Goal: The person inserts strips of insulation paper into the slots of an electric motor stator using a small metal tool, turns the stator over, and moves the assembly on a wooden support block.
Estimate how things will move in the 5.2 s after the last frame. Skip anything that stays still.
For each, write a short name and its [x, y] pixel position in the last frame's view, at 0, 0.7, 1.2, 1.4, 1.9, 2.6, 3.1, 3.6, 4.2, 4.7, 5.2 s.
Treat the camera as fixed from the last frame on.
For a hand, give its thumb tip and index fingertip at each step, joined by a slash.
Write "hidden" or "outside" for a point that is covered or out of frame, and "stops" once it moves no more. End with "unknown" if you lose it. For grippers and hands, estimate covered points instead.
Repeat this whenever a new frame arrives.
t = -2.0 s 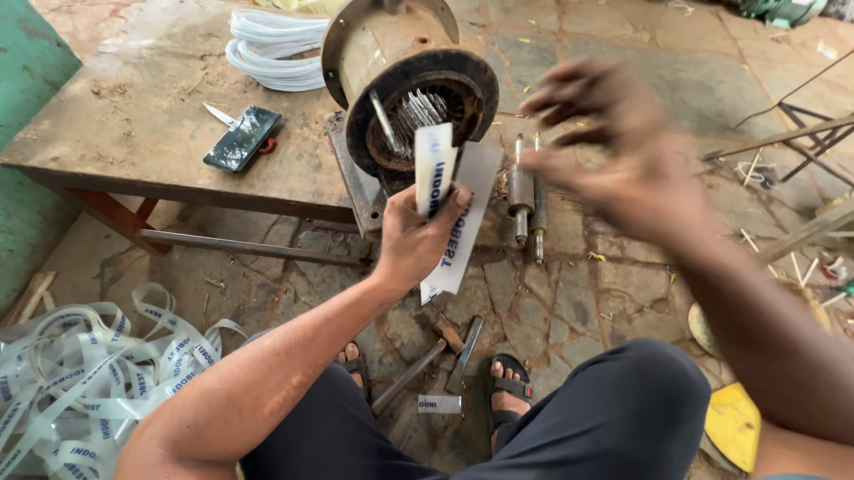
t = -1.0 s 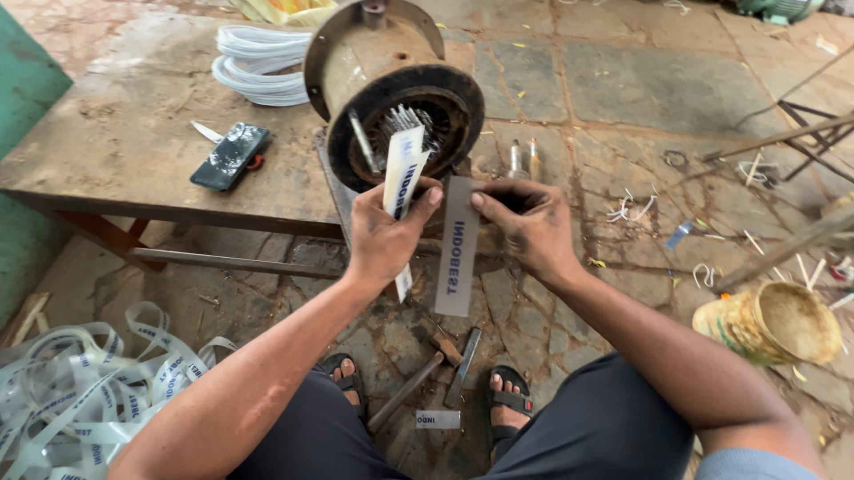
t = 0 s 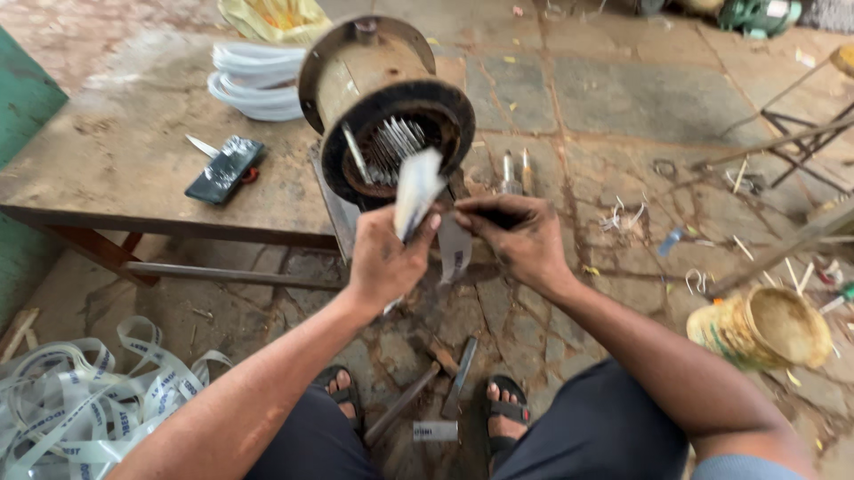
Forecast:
bundle of white printed insulation strips: [411, 213] [411, 222] [415, 212] [412, 220] [424, 220] [423, 212] [425, 219] [448, 234] [445, 239] [360, 203] [413, 217]
translucent printed insulation strip: [454, 248] [454, 262] [456, 249] [455, 237] [454, 251] [462, 257] [460, 271] [471, 261] [473, 281] [473, 194] [454, 253]
left hand: [438, 219]/[444, 210] [450, 223]/[451, 206] [448, 219]/[449, 204] [449, 222]/[447, 199] [442, 218]/[449, 208] [443, 229]/[441, 220] [441, 240]/[427, 244] [437, 253]/[453, 223] [442, 252]/[439, 258] [401, 198]/[402, 206] [436, 229]/[437, 224]
right hand: [466, 217]/[461, 203] [465, 224]/[461, 203] [465, 218]/[461, 204] [462, 223]/[459, 200] [463, 219]/[458, 208] [465, 223]/[460, 215] [467, 237]/[459, 230] [479, 241]/[481, 226] [507, 181]/[510, 184] [495, 201]/[495, 195] [451, 238]/[465, 208]

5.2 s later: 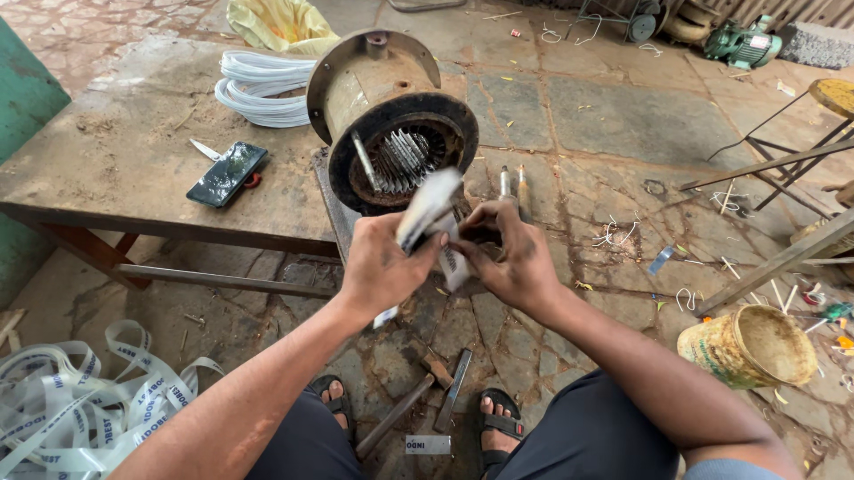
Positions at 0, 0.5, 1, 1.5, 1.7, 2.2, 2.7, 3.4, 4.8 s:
bundle of white printed insulation strips: [419, 224] [400, 237] [393, 232] [501, 356] [494, 349] [492, 352] [490, 351] [489, 355] [481, 348]
translucent printed insulation strip: [456, 260] [480, 280] [442, 224] [432, 157] [433, 156] [427, 149] [454, 168] [442, 164] [445, 164]
left hand: [441, 236]/[442, 232] [437, 243]/[442, 237] [420, 250]/[413, 249] [461, 378]/[463, 359] [451, 368]/[456, 351] [453, 372]/[456, 351] [449, 373]/[455, 350] [448, 375]/[452, 354] [449, 370]/[445, 350]
right hand: [454, 246]/[469, 217] [457, 260]/[450, 247] [450, 237]/[449, 216] [442, 170]/[434, 161] [443, 177]/[437, 159] [430, 171]/[438, 164] [477, 190]/[477, 184] [447, 176]/[456, 171] [459, 174]/[459, 168]

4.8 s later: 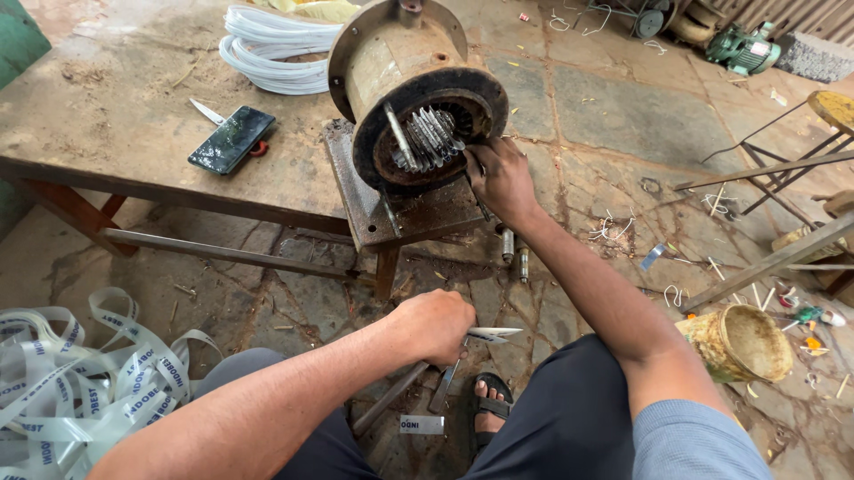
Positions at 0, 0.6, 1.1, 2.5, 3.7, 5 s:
bundle of white printed insulation strips: [487, 333] [419, 232] [453, 248] [427, 231] [403, 206] [424, 213]
translucent printed insulation strip: hidden hidden hidden [449, 218] [459, 254] [462, 238]
left hand: [455, 354]/[450, 334] [446, 203]/[451, 237] [474, 220]/[488, 249] [458, 221]/[459, 219] [448, 212]/[446, 201] [457, 213]/[461, 189]
right hand: [471, 156]/[472, 151] [469, 157]/[457, 164] [496, 205]/[496, 187] [474, 199]/[475, 190] [471, 216]/[467, 194] [475, 210]/[475, 185]

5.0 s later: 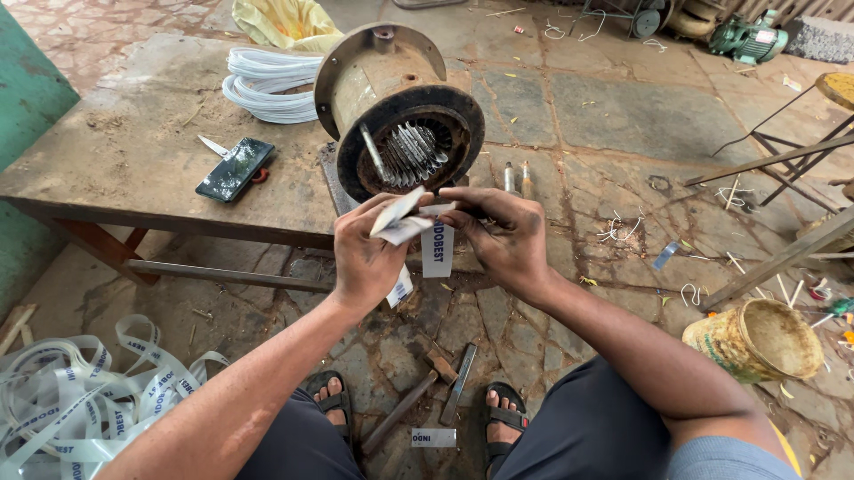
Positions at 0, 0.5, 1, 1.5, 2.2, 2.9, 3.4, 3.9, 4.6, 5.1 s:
bundle of white printed insulation strips: [396, 221] [406, 218] [405, 223] [416, 216] [373, 192] [451, 246] [414, 227] [373, 205] [387, 232] [375, 233]
translucent printed insulation strip: [436, 243] [435, 248] [439, 250] [439, 247] [457, 254] [446, 280] [448, 253] [490, 197] [433, 270] [450, 266]
left hand: [429, 219]/[430, 196] [421, 216]/[431, 204] [428, 222]/[434, 203] [419, 223]/[430, 207] [398, 198]/[368, 179] [429, 257]/[435, 232] [423, 238]/[422, 233] [405, 211]/[398, 205] [430, 228]/[432, 211] [411, 236]/[414, 239]
right hand: [448, 215]/[445, 191] [451, 216]/[448, 201] [451, 216]/[448, 198] [456, 218]/[450, 208] [478, 221]/[472, 217] [462, 255]/[455, 229] [510, 156]/[505, 154] [498, 191]/[493, 187] [432, 252]/[433, 223] [431, 247]/[424, 240]

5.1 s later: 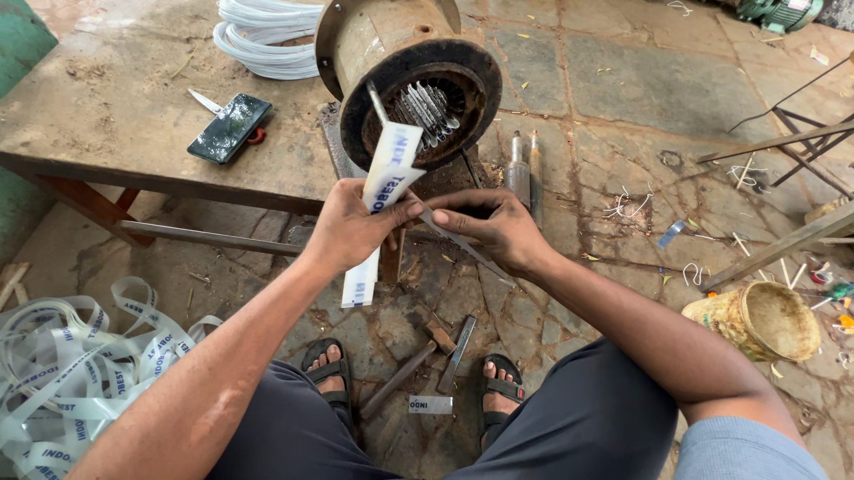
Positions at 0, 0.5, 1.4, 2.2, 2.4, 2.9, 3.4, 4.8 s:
bundle of white printed insulation strips: [380, 203] [416, 203] [505, 325] [502, 322] [499, 321] [502, 321] [499, 318] [493, 317]
translucent printed insulation strip: [458, 240] [455, 131] [502, 148] [476, 124] [460, 124] stops
left hand: [418, 207]/[421, 210] [427, 226]/[416, 235] [461, 338]/[461, 323] [461, 335]/[455, 320] [454, 335]/[454, 320] [456, 333]/[457, 319] [456, 331]/[455, 315] [463, 327]/[455, 319]
right hand: [438, 219]/[430, 212] [457, 139]/[458, 128] [438, 131]/[447, 114] [501, 144]/[502, 138] [476, 135]/[480, 132] [477, 134]/[476, 124] [480, 129]/[472, 122] [478, 118]/[476, 111]

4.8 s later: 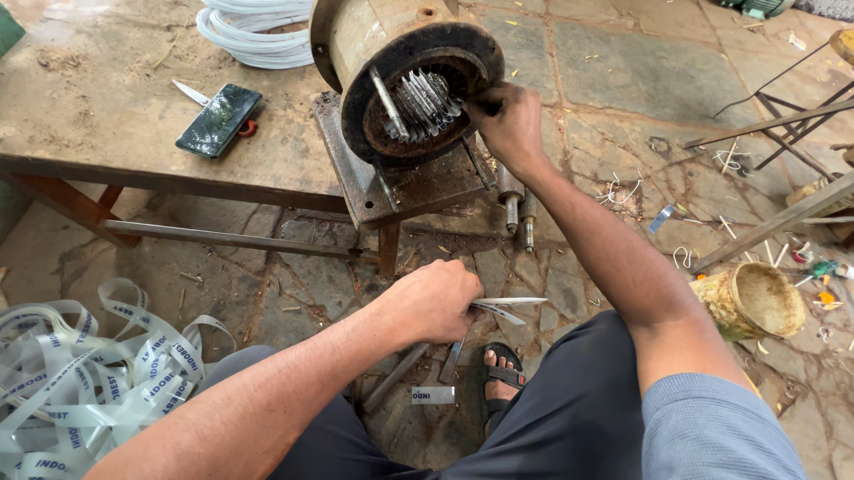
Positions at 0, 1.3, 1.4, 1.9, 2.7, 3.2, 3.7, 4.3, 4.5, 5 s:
bundle of white printed insulation strips: [498, 305] [490, 297] [482, 270] [418, 215] [383, 177] [391, 191] [399, 183] [386, 165] [393, 170] [401, 171]
translucent printed insulation strip: hidden hidden hidden [441, 223] [444, 234] [443, 201] [442, 191] [443, 209] stops
left hand: [468, 316]/[459, 309] [474, 312]/[461, 304] [476, 291]/[455, 293] [447, 191]/[453, 211] [431, 179]/[430, 179] [413, 163]/[431, 180] [447, 180]/[446, 177] [426, 166]/[430, 153] [436, 169]/[433, 150] [437, 175]/[438, 154]
right hand: [474, 107]/[472, 100] [460, 120]/[470, 110] [464, 118]/[471, 109] [457, 166]/[452, 161] [455, 186]/[450, 161] [467, 165]/[467, 148] [453, 180]/[453, 157] [453, 177]/[447, 151] stops

